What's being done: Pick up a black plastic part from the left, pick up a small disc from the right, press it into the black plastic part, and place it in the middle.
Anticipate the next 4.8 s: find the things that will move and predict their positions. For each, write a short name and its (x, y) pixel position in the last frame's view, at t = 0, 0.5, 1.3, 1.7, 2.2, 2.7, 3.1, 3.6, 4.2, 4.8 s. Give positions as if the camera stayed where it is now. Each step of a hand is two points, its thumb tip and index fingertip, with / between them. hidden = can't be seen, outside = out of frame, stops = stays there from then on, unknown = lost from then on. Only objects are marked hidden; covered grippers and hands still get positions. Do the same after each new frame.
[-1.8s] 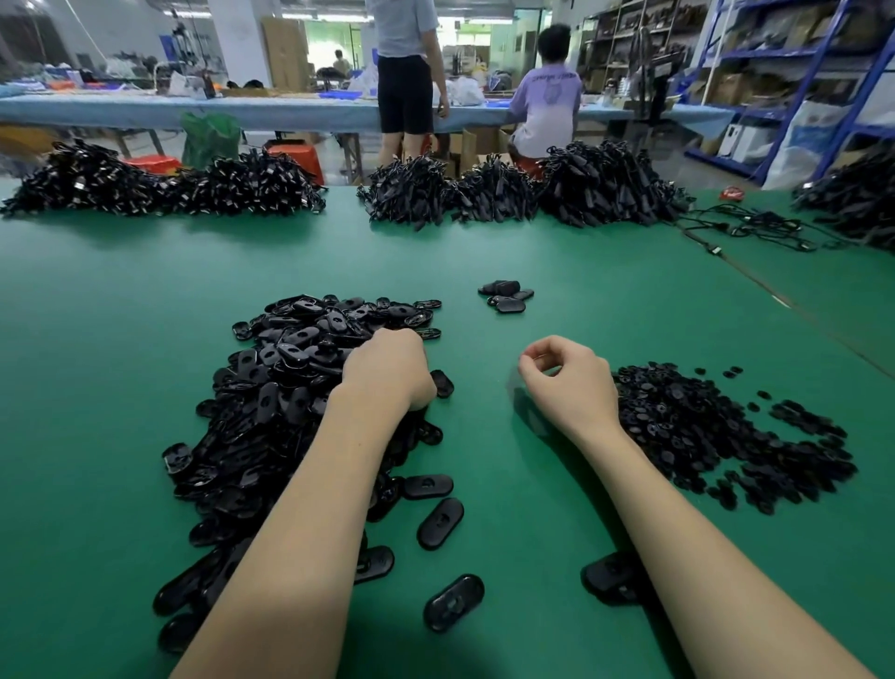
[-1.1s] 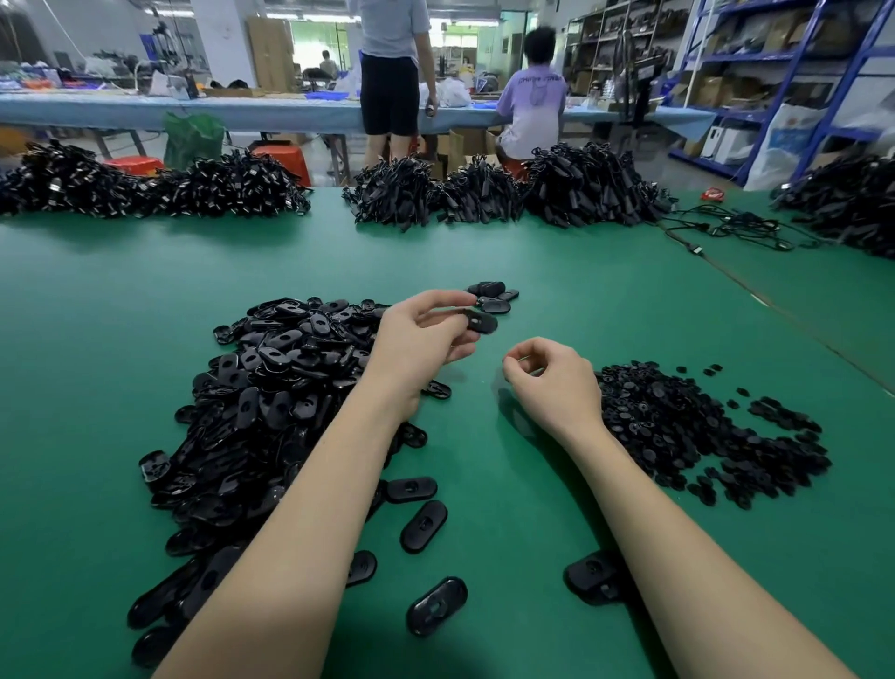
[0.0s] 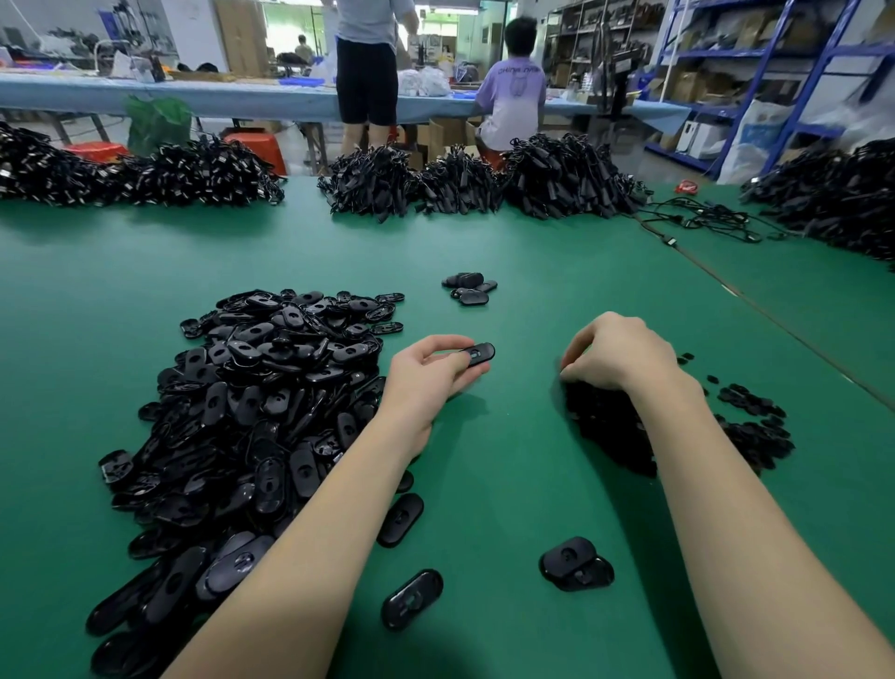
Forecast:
black oval plastic part: (475, 354) (470, 332) (463, 338) (451, 335) (470, 336) (473, 336) (472, 344) stops
left hand: (466, 360)/(471, 348) (459, 340)/(458, 334) (462, 337)/(466, 337) (448, 332)/(441, 326) (460, 337)/(458, 331) (465, 340)/(465, 335) (462, 343)/(469, 335) (470, 361)/(470, 350) stops
right hand: (571, 373)/(563, 369) (511, 315)/(514, 319) (482, 337)/(482, 334) (488, 332)/(492, 329) (479, 336)/(484, 335) (477, 340)/(482, 338) (473, 347)/(482, 341) (478, 362)/(480, 354) stops

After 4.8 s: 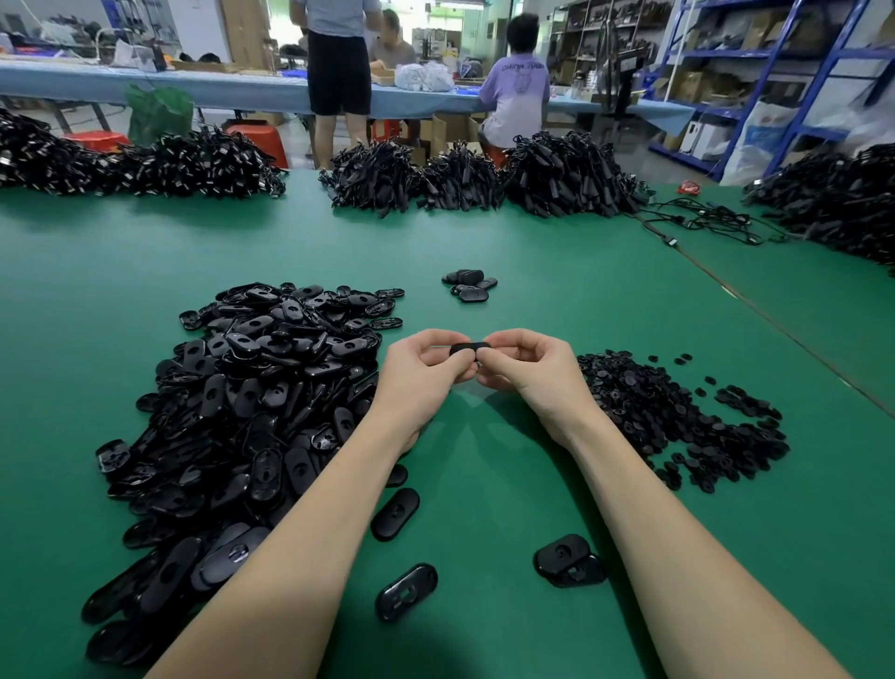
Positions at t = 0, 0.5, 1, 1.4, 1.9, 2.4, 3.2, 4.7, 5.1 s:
black oval plastic part: (470, 347) (478, 297) stops
black oval plastic part: hidden hidden hidden hidden hidden (485, 360) (492, 362) (480, 353) (454, 326)
left hand: (470, 359)/(468, 347) (480, 302)/(475, 293) (484, 275)/(457, 267) (406, 337)/(429, 317) (447, 328)/(444, 337) (483, 349)/(488, 360) (484, 352)/(494, 363) (477, 343)/(487, 347) (453, 330)/(454, 326)
right hand: (477, 357)/(485, 350) (494, 337)/(496, 332) (499, 339)/(497, 335) (500, 344)/(492, 342) (492, 345)/(487, 341) (535, 326)/(528, 326) (607, 325)/(597, 340) (537, 336)/(531, 332) (467, 332)/(470, 316)

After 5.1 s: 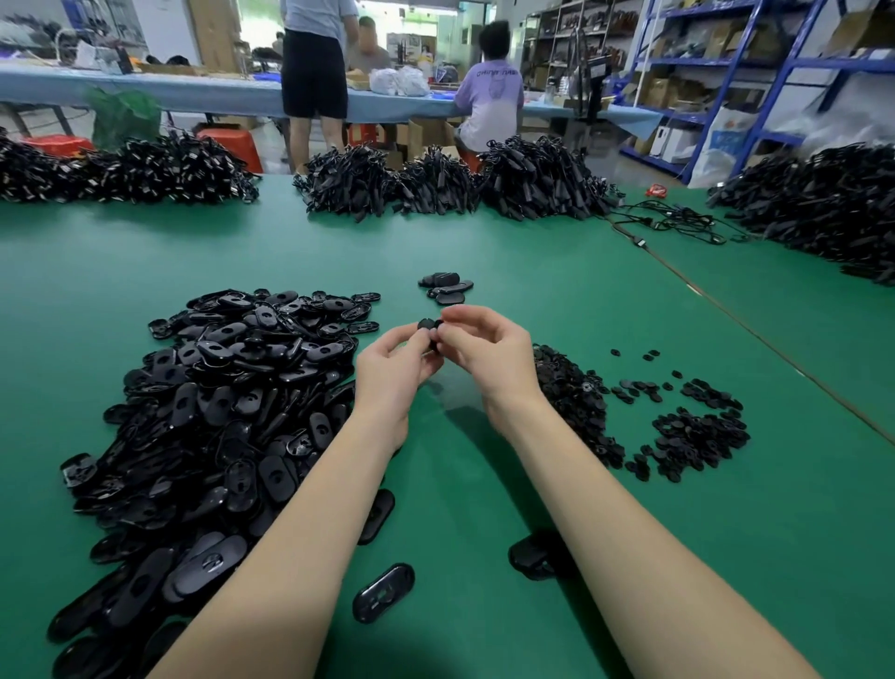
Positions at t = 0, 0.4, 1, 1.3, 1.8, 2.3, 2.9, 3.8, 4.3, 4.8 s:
left hand: (427, 333)/(428, 329) (412, 340)/(402, 327) (414, 337)/(409, 318) (420, 330)/(421, 322) (424, 328)/(423, 314) (419, 331)/(429, 326) (426, 324)/(434, 322) (437, 345)/(439, 335) (438, 348)/(440, 339) (437, 354)/(439, 344)
right hand: (440, 334)/(443, 318) (432, 341)/(433, 332) (432, 339)/(434, 329) (434, 335)/(436, 329) (433, 333)/(435, 327) (437, 332)/(437, 329) (438, 323)/(447, 319) (451, 341)/(453, 336) (451, 347)/(454, 340) (449, 351)/(452, 344)

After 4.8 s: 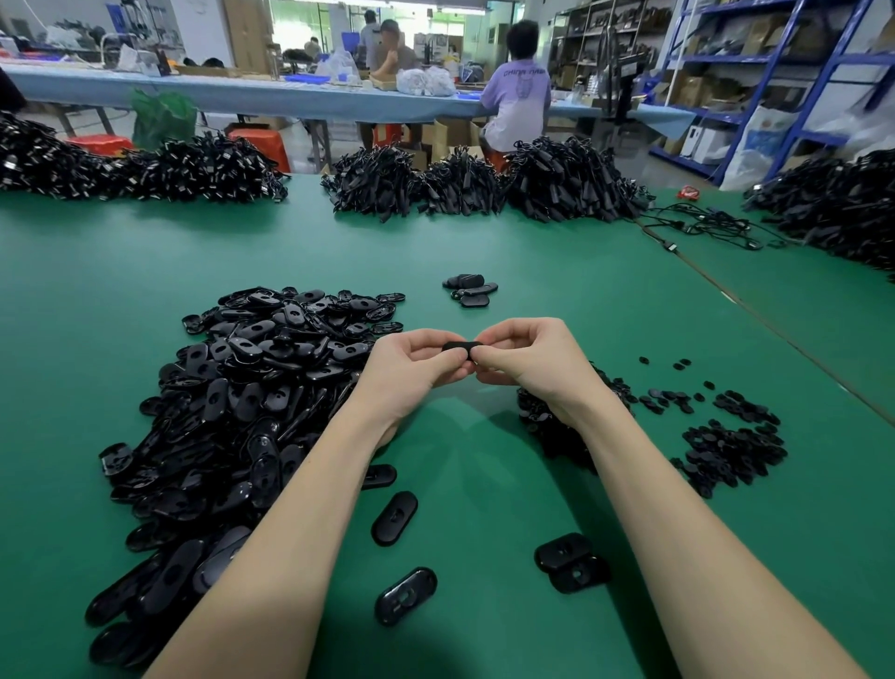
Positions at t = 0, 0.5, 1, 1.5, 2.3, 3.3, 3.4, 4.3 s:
right hand: (475, 355)/(479, 348) (474, 362)/(481, 356) (474, 369)/(482, 363) (476, 364)/(485, 359) (482, 347)/(485, 345) (481, 339)/(476, 336) (483, 339)/(482, 335) (471, 349)/(475, 347)

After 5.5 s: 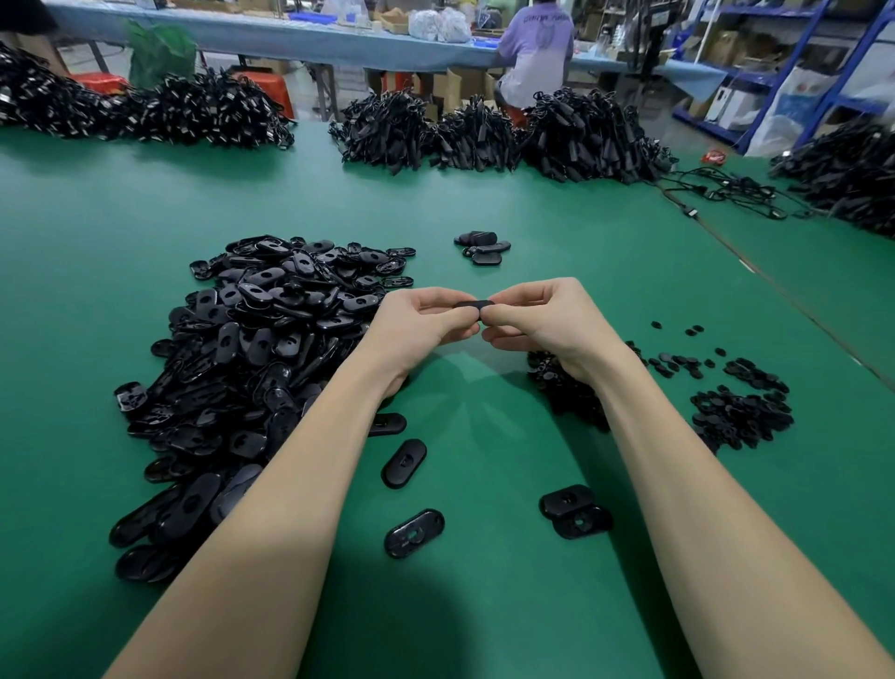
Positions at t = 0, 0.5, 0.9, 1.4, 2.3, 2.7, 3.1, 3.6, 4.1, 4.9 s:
black oval plastic part: (475, 304) (476, 314) (481, 294) (481, 259) stops
black oval plastic part: hidden hidden hidden hidden hidden (450, 295) (486, 332) (483, 321) (474, 301) (474, 293)
left hand: (475, 316)/(477, 307) (474, 328)/(474, 317) (475, 313)/(458, 294) (482, 317)/(479, 320) (387, 319)/(394, 293) (459, 296)/(462, 281) (497, 310)/(480, 308) (483, 303)/(477, 307) (467, 305)/(467, 295) (460, 294)/(467, 287)
right hand: (480, 317)/(486, 312) (484, 325)/(491, 326) (492, 305)/(495, 295) (497, 260)/(496, 253) (470, 290)/(465, 292) (474, 295)/(471, 300) (527, 331)/(529, 330) (539, 330)/(536, 316) (500, 286)/(489, 280) (491, 298)/(485, 290)

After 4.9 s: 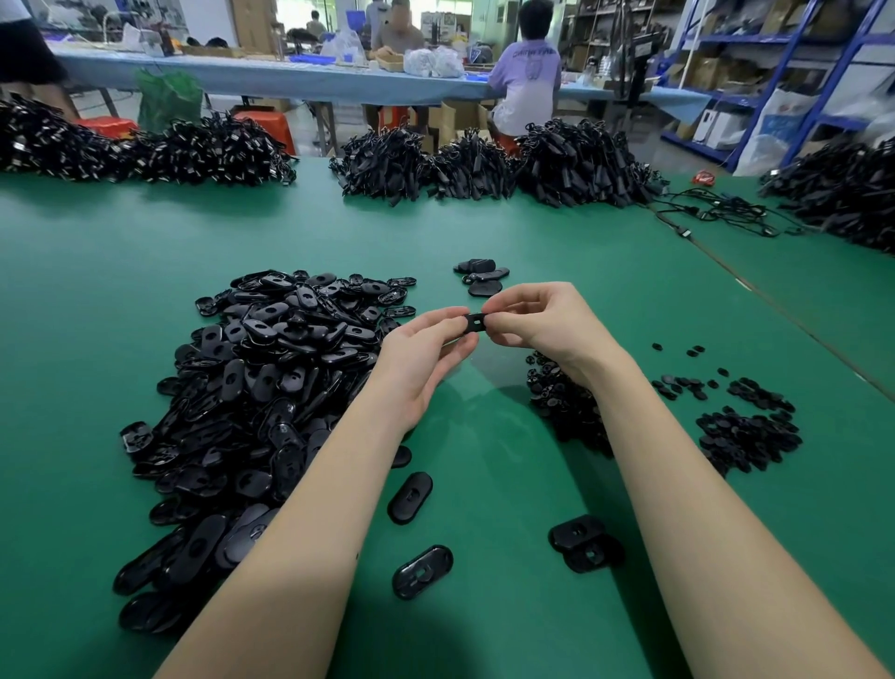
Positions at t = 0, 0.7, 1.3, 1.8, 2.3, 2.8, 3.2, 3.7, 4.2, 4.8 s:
black oval plastic part: (475, 322) (480, 331) (493, 335) (488, 327) (480, 321) (482, 317) (477, 315) (477, 317) (477, 313) (471, 319)
right hand: (492, 326)/(486, 318) (491, 335)/(504, 315) (485, 314)/(495, 308) (495, 307)/(497, 310) (489, 320)/(487, 317) (478, 318)/(472, 309) (494, 310)/(488, 310) (491, 318)/(490, 315) (485, 314)/(489, 311) (477, 327)/(487, 318)

